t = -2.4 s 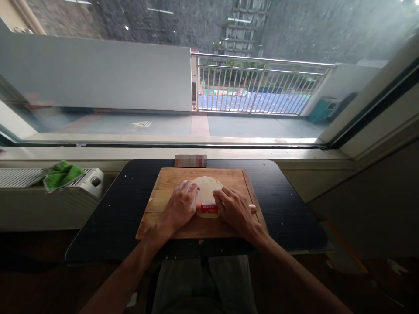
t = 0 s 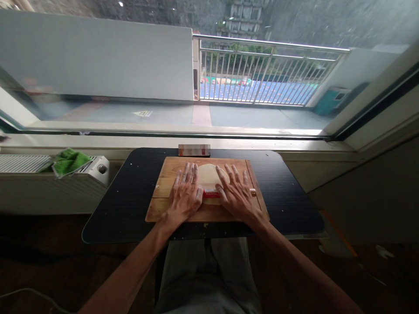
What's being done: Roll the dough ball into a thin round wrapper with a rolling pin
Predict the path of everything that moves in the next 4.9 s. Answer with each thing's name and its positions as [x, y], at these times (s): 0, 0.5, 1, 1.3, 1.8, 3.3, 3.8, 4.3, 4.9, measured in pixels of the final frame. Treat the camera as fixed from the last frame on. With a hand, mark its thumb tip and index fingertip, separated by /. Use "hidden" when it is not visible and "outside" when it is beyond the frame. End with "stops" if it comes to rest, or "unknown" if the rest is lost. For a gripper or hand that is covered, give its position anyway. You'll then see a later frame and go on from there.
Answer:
wooden rolling pin with red label: [215, 194] [215, 189] [214, 190] [216, 199] [213, 190] [226, 160] [209, 168] [206, 175] [208, 181]
left hand: [199, 185]/[199, 162] [199, 178]/[200, 160] [200, 180]/[200, 165] [199, 194]/[200, 176] [204, 193]/[202, 179] [215, 161]/[207, 156] [184, 155]/[184, 155] [192, 169]/[195, 160] [199, 176]/[195, 163]
right hand: [218, 184]/[216, 166] [216, 178]/[215, 160] [215, 179]/[215, 162] [215, 201]/[213, 180] [221, 182]/[220, 169] [226, 184]/[228, 173] [216, 174]/[216, 169] [214, 163]/[211, 155] [214, 176]/[213, 158]

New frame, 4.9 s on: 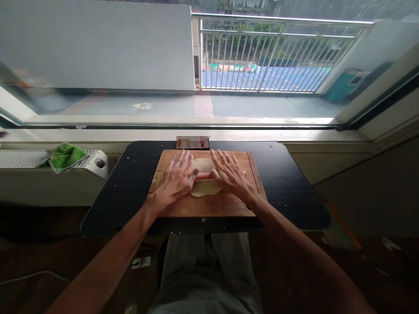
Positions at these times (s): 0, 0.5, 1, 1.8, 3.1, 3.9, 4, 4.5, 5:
wooden rolling pin with red label: [206, 175] [206, 183] [205, 182] [203, 181] [204, 187] [207, 193] [206, 188] [205, 196] [206, 184]
left hand: [196, 170]/[193, 156] [196, 184]/[190, 167] [194, 183]/[188, 166] [186, 173]/[184, 160] [188, 169]/[188, 155] [195, 192]/[191, 172] [194, 185]/[190, 168] [193, 193]/[192, 172] [192, 170]/[191, 156]
right hand: [212, 170]/[211, 151] [213, 179]/[210, 158] [211, 179]/[208, 159] [211, 171]/[213, 152] [215, 182]/[219, 162] [217, 183]/[217, 163] [216, 178]/[216, 159] [219, 190]/[217, 167] [213, 170]/[214, 151]

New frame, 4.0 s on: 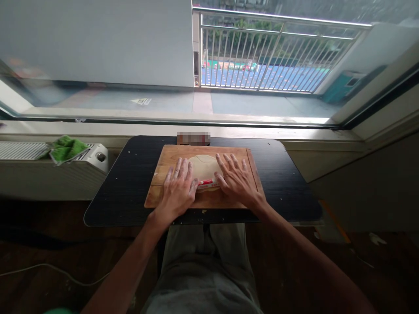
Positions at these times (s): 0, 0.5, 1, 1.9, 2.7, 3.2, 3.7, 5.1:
wooden rolling pin with red label: [207, 182] [206, 189] [207, 178] [206, 176] [205, 174] [204, 179] [203, 167] [203, 166]
left hand: [195, 178]/[191, 162] [194, 186]/[194, 166] [193, 165]/[192, 151] [193, 166]/[194, 146] [192, 159]/[192, 144] [195, 161]/[191, 150] [196, 142]/[194, 131] [197, 139]/[193, 135]
right hand: [217, 173]/[217, 155] [220, 184]/[218, 162] [214, 165]/[215, 147] [214, 164]/[215, 146] [209, 159]/[213, 145] [209, 164]/[215, 149] [211, 145]/[214, 137] [207, 143]/[211, 136]

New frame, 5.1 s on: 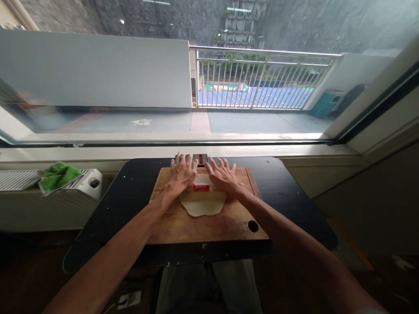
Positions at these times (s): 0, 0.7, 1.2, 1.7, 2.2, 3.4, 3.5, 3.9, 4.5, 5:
wooden rolling pin with red label: [202, 188] [202, 184] [203, 192] [204, 186] [203, 184] [203, 185] [205, 189] [203, 184] [205, 196] [203, 174]
left hand: [195, 161]/[191, 155] [196, 159]/[192, 151] [194, 170]/[191, 158] [197, 160]/[192, 151] [198, 159]/[192, 148] [189, 166]/[186, 158] [189, 175]/[186, 164] [191, 166]/[188, 159] [190, 193]/[188, 176] [191, 160]/[188, 154]
right hand: [206, 165]/[209, 156] [206, 163]/[206, 154] [203, 173]/[206, 160] [206, 162]/[208, 151] [208, 158]/[210, 149] unknown

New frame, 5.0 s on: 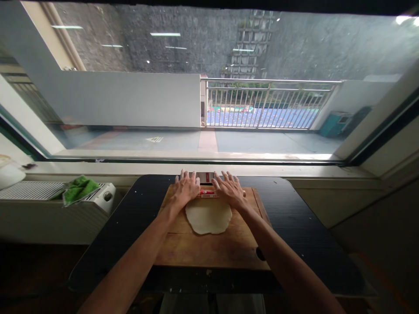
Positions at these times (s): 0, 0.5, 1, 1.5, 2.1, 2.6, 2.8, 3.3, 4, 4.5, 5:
wooden rolling pin with red label: [208, 193] [209, 217] [209, 209] [209, 206] [216, 199] [222, 166] [220, 177] [220, 180] [216, 183] [216, 177] [237, 191]
flat round dough: [208, 213] [208, 213] [208, 213] [208, 213] [208, 213] [208, 213] [208, 213] [208, 215] [208, 214] [207, 209] [218, 219]
left hand: [197, 179]/[194, 172] [200, 227]/[206, 210] [202, 205]/[204, 195] [202, 198]/[200, 190] [167, 187]/[172, 187] [203, 177]/[202, 184] [202, 185]/[202, 190] [202, 188]/[200, 193] [206, 194]/[202, 194] [209, 195]/[203, 189] [204, 228]/[209, 214]
right hand: [213, 182]/[214, 172] [217, 235]/[214, 210] [216, 207]/[211, 193] [214, 201]/[213, 194] [228, 205]/[221, 194] [225, 184]/[229, 185] [225, 194]/[229, 194] [224, 198]/[227, 195] [220, 201]/[223, 197] [220, 197]/[223, 194] [240, 211]/[242, 205]

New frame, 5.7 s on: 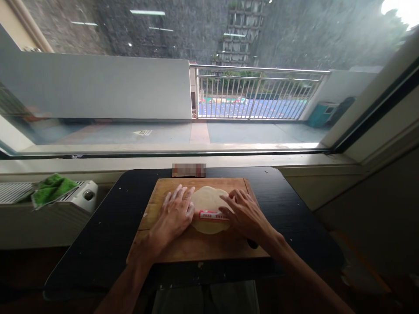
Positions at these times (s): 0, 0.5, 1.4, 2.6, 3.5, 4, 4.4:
wooden rolling pin with red label: [213, 216] [213, 206] [212, 217] [209, 207] [208, 214] [211, 199] [207, 210]
left hand: [190, 202]/[194, 189] [190, 185]/[192, 174] [192, 203]/[194, 186] [193, 199]/[193, 185] [190, 207]/[189, 190] [196, 183]/[194, 169] [198, 208]/[197, 194]
right hand: [220, 207]/[218, 198] [223, 180]/[223, 174] [220, 200]/[219, 184] [220, 203]/[222, 186] [215, 212]/[218, 193] [216, 186]/[213, 171] [210, 210]/[214, 191]

